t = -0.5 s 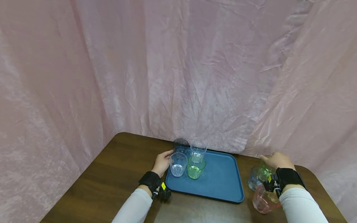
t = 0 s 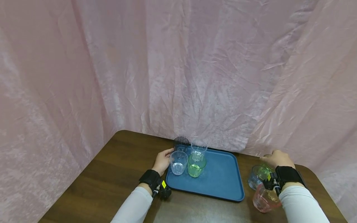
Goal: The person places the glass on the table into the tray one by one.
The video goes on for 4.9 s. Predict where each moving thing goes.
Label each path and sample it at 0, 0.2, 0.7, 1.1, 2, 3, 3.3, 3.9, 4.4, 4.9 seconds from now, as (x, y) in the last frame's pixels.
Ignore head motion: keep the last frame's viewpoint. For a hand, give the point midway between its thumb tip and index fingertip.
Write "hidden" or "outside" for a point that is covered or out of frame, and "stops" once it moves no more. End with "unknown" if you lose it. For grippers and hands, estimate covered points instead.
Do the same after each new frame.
textured green glass: (268, 168) (268, 166) (266, 150) (244, 139) (216, 152) stops
right hand: (264, 157) (264, 155) (261, 139) (240, 130) (212, 142) (211, 143) (216, 139) (236, 139) unknown

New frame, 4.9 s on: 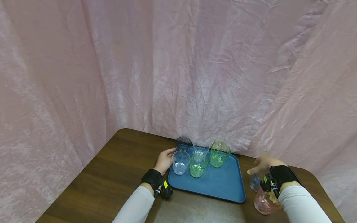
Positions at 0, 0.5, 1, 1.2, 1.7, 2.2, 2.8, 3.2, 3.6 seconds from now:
blue-tinted glass: (257, 180) (256, 180) (257, 180) (259, 176) (248, 166) (228, 169) (217, 175) stops
right hand: (249, 168) (250, 173) (251, 174) (252, 170) (238, 160) (216, 163) (207, 171) (205, 169) (204, 168)

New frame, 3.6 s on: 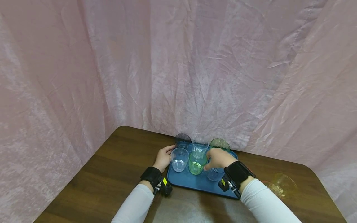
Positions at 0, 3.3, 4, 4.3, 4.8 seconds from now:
yellow-tinted glass: (282, 186) hidden (264, 156) (250, 147) (236, 151)

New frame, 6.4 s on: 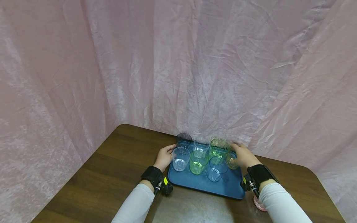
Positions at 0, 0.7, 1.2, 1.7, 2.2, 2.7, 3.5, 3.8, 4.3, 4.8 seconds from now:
pink-tinted glass: (259, 203) (259, 203) (259, 203) (259, 203) (259, 203) (259, 203) (268, 200) (267, 199) (259, 178) (247, 170)
right hand: (228, 154) (228, 153) (230, 150) (250, 150) (264, 165) (260, 180) (257, 187) (256, 186) (251, 169) (239, 162)

